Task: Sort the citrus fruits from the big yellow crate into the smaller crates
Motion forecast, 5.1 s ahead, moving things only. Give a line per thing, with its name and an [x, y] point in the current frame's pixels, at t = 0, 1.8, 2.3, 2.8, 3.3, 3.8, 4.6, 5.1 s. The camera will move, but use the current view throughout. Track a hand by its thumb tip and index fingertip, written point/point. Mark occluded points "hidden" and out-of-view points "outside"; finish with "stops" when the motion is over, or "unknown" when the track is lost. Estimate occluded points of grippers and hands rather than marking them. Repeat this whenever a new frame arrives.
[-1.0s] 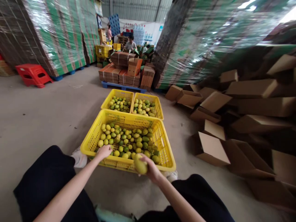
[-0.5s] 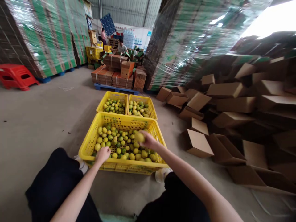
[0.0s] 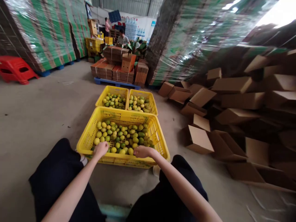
small yellow lemon: hidden [119, 127] [110, 121] [104, 116] [114, 118] [125, 127] stops
large pale yellow lemon: hidden hidden hidden hidden [129, 138] [136, 128] [135, 125] [134, 129]
left hand: [107, 144]/[107, 147] [120, 123]/[121, 127] [106, 115]/[114, 121] [100, 110]/[109, 116] [111, 114]/[117, 118] [126, 130]/[128, 128] [128, 130]/[125, 119] [123, 121]/[125, 127]
right hand: [138, 155]/[135, 156] [144, 158]/[137, 156] [132, 148]/[132, 147] [127, 148]/[128, 149] [128, 138]/[131, 138] [135, 134]/[136, 123] [132, 131]/[137, 121] [136, 124]/[133, 126]

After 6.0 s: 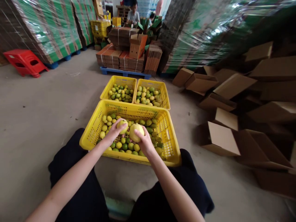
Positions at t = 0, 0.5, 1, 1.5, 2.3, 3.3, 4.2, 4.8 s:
small yellow lemon: [122, 127] [120, 128] [119, 129] [122, 126] [129, 125] [119, 127] [125, 123] [123, 123]
large pale yellow lemon: [136, 133] [140, 132] [143, 135] [140, 131] [142, 128] [140, 131] [142, 126] [134, 129]
left hand: [127, 124]/[127, 123] [120, 118]/[125, 120] [118, 123]/[123, 122] [120, 121]/[124, 122] [128, 128]/[127, 119] [117, 118]/[124, 124] [130, 132]/[127, 120] [122, 118]/[126, 117]
right hand: [135, 129]/[136, 127] [144, 122]/[137, 125] [145, 125]/[136, 126] [142, 125]/[139, 125] [145, 125]/[143, 122] [144, 122]/[135, 124] [137, 131]/[142, 120] [134, 131]/[137, 126]

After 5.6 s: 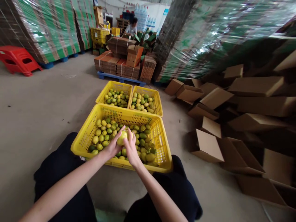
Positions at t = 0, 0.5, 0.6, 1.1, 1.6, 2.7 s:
small yellow lemon: hidden hidden hidden [135, 132] [133, 134] [136, 138]
large pale yellow lemon: [123, 138] [125, 138] [126, 138] [120, 127] [118, 131] [116, 135]
left hand: [123, 132]/[127, 127] [123, 130]/[130, 133] [124, 132]/[128, 133] [123, 135]/[120, 120] [120, 131]/[119, 124] [112, 124]/[118, 126]
right hand: [123, 138]/[125, 130] [121, 140]/[126, 134] [125, 137]/[128, 134] [129, 136]/[138, 129] [134, 134]/[137, 128] [141, 128]/[134, 130]

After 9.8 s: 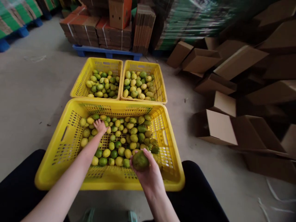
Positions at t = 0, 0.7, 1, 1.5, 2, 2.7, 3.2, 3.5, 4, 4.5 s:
large bumpy green citrus fruit: [141, 161] [140, 157] [124, 169] [120, 166] [120, 168] [122, 161] [118, 164] [120, 165] [119, 167] [117, 170]
small light green lemon: hidden [117, 136] [102, 166] [99, 159] [97, 156] [98, 155] [100, 156] [101, 157] [101, 158] hidden
left hand: [108, 127]/[103, 123] [115, 146]/[123, 126] [97, 166]/[107, 161] [104, 171]/[107, 145] [98, 140]/[105, 146] [96, 145]/[104, 147] [100, 145]/[105, 148] [101, 149]/[106, 148] [101, 149]/[105, 149] unknown
right hand: [143, 149]/[143, 151] [127, 165]/[145, 146] [109, 182]/[129, 153] [109, 179]/[124, 150] [125, 160]/[122, 153] [126, 147]/[115, 154] [119, 155]/[115, 156] [117, 164]/[118, 158] [121, 161]/[116, 159] [114, 174]/[118, 156]

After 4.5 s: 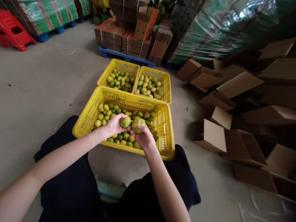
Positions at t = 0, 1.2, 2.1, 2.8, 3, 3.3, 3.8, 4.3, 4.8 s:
large bumpy green citrus fruit: [138, 126] [144, 120] [142, 117] [141, 120] [141, 120] [141, 120] [140, 123] [142, 132] [142, 131]
small light green lemon: hidden [131, 117] [130, 112] [128, 115] [128, 113] [127, 113] [122, 117] [118, 122] [117, 116]
right hand: [137, 126]/[139, 120] [139, 123]/[147, 114] [145, 120]/[147, 114] [139, 122]/[139, 116] [146, 120]/[144, 119] [149, 119]/[143, 118] [147, 119]/[140, 118] [149, 118]/[136, 126] [147, 118]/[138, 124]

